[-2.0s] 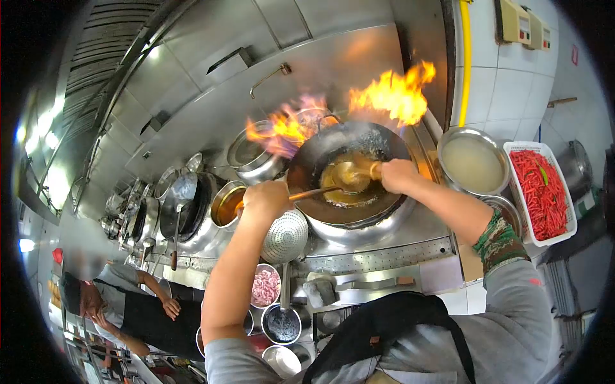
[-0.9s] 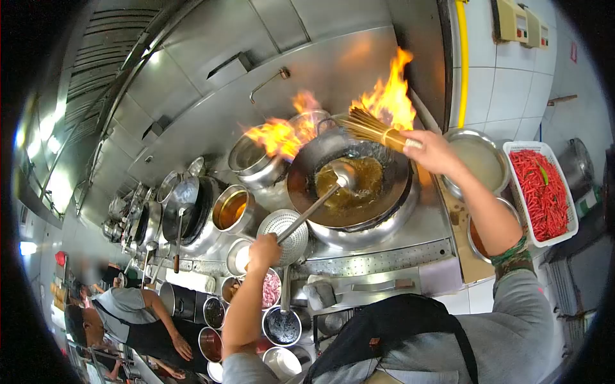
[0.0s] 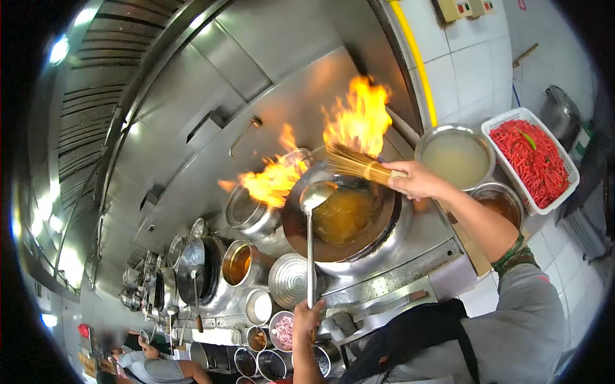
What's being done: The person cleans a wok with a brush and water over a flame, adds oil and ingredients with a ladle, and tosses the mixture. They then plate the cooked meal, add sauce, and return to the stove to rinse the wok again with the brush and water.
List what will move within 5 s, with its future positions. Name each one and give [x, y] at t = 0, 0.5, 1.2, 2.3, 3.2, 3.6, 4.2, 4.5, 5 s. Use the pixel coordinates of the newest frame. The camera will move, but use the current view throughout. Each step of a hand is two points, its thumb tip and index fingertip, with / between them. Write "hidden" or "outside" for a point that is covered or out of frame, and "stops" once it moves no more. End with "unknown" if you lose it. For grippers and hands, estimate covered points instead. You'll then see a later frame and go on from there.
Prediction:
long steel ladle with wooden grip: [310, 250] [296, 243] [290, 237] [398, 183] [428, 160] stops
bamboo wok brush: [365, 168] [387, 188] [392, 169] [476, 128] [322, 219] [335, 234] [315, 231] [309, 219] [335, 222]
left hand: [323, 300]/[320, 306] [307, 293]/[305, 299] [278, 293]/[274, 299] [409, 233]/[404, 232] [406, 285]/[397, 265] [367, 254]/[355, 248] [356, 258]/[349, 261] [355, 257]/[348, 260] [348, 262]/[341, 264]
right hand: [389, 183]/[383, 170] [408, 196]/[402, 181] [424, 190]/[416, 171] [504, 167]/[491, 151] [338, 211]/[338, 207] [354, 217]/[344, 212] [338, 226]/[326, 219] [334, 217]/[323, 209] [357, 207]/[344, 207]

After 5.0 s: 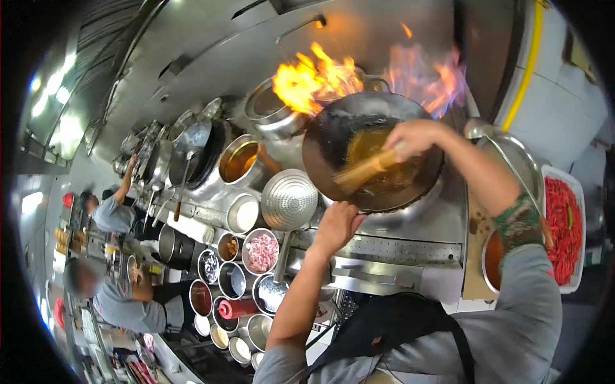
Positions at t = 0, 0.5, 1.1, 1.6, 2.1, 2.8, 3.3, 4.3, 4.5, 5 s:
bamboo wok brush: [370, 167] [355, 173] [369, 154] [373, 154] [413, 171] [409, 142] [356, 165] [394, 141] [409, 148] [371, 130]
left hand: [363, 218]/[355, 216] [358, 220]/[350, 218] [363, 216]/[356, 214] [368, 219]/[361, 216] [371, 218]/[364, 216] [371, 219]/[364, 219] [368, 221]/[360, 220] [372, 225]/[367, 214] [321, 262]/[301, 246] [323, 267]/[311, 262]
right hand: [402, 164]/[387, 155] [391, 172]/[376, 158] [391, 165]/[387, 154] [396, 158]/[389, 149] [433, 182]/[430, 177] [432, 154]/[427, 146] [377, 183]/[373, 163] [415, 156]/[414, 153] [432, 153]/[432, 150] [385, 149]/[382, 138]

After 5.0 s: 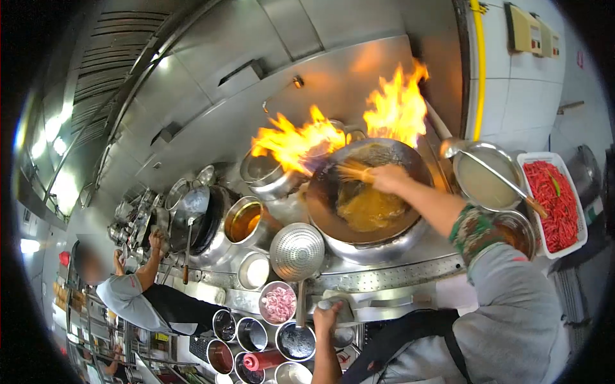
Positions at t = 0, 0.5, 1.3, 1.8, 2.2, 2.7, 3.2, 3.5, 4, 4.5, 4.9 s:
large black wok: [369, 190] [371, 191] [370, 203] [309, 188] [261, 166] [247, 140] [258, 122] [299, 159] [364, 211] [368, 194] [366, 195]
long steel ladle with wooden grip: [498, 177] [498, 177] [498, 177] [498, 177] [498, 177] [498, 177] [498, 177] [498, 177] [496, 171] [411, 134] [277, 156]
bamboo wok brush: [360, 173] [411, 161] [464, 164] [468, 218] [456, 250] [456, 254] [449, 244] stops
gray folded cloth: [335, 306] [364, 258] [379, 275] [311, 246] [266, 197] [243, 151] [252, 131] [280, 202] [359, 269] [375, 264] [299, 339]
left hand: [341, 305]/[328, 304] [340, 240]/[353, 241] [363, 258]/[364, 251] [296, 231]/[302, 230] [261, 187]/[263, 187] [249, 146]/[244, 156] [260, 131]/[255, 137] [270, 190]/[274, 190] [352, 259]/[349, 254] [364, 246]/[367, 246] [294, 341]/[299, 321]
right hand: [376, 186]/[372, 177] [445, 169]/[437, 163] [506, 185]/[498, 161] [496, 257]/[497, 236] [471, 283]/[476, 266] [463, 284]/[472, 270] [451, 279]/[460, 261] [467, 254]/[474, 238] [523, 196]/[526, 193] [443, 179]/[438, 159] [296, 175]/[292, 168]

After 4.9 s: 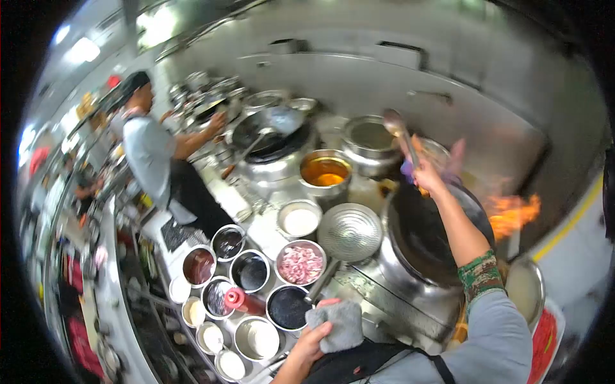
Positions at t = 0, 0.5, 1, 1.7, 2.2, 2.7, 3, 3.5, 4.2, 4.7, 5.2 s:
long steel ladle with wooden grip: [408, 147] [395, 142] [475, 193] [530, 266] [520, 289] hidden hidden hidden [529, 296] stops
bamboo wok brush: [461, 331] [461, 331] [461, 331] [461, 331] [461, 331] [461, 331] [463, 312] [465, 280] [463, 237] [453, 212] [460, 225]
gray folded cloth: [337, 324] [313, 330] [350, 304] stops
left hand: [331, 323]/[336, 303] [315, 332]/[309, 309] [360, 303]/[344, 291] [377, 310]/[360, 286] [362, 350]/[349, 330] outside/[287, 372] outside/[276, 372] outside/[274, 374] [302, 372]/[295, 360] [370, 341]/[369, 327] [458, 291]/[449, 287]
right hand: [412, 175]/[412, 166] [408, 134]/[412, 138] [499, 201]/[499, 204] [531, 326]/[538, 305] [514, 331]/[522, 314] [419, 361]/[423, 343] [432, 317]/[434, 302] [452, 228]/[452, 222] [477, 250]/[478, 243] [467, 234]/[468, 223] [478, 241]/[474, 233]

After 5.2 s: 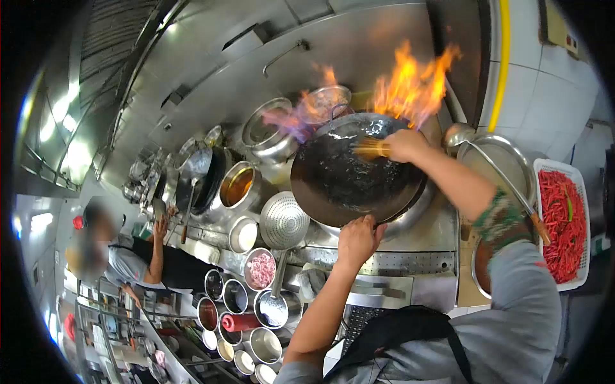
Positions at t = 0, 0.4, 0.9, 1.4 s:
large black wok: [358, 171] [358, 169] [339, 159] [297, 123]
bamboo wok brush: [377, 148] [409, 178] [470, 166] [456, 267]
left hand: [384, 224]/[372, 226] [381, 231]/[366, 233] [331, 222]/[314, 225] [243, 122]/[237, 125]
right hand: [394, 155]/[387, 149] [425, 178]/[420, 171] [495, 218]/[502, 192] [459, 316]/[468, 298]

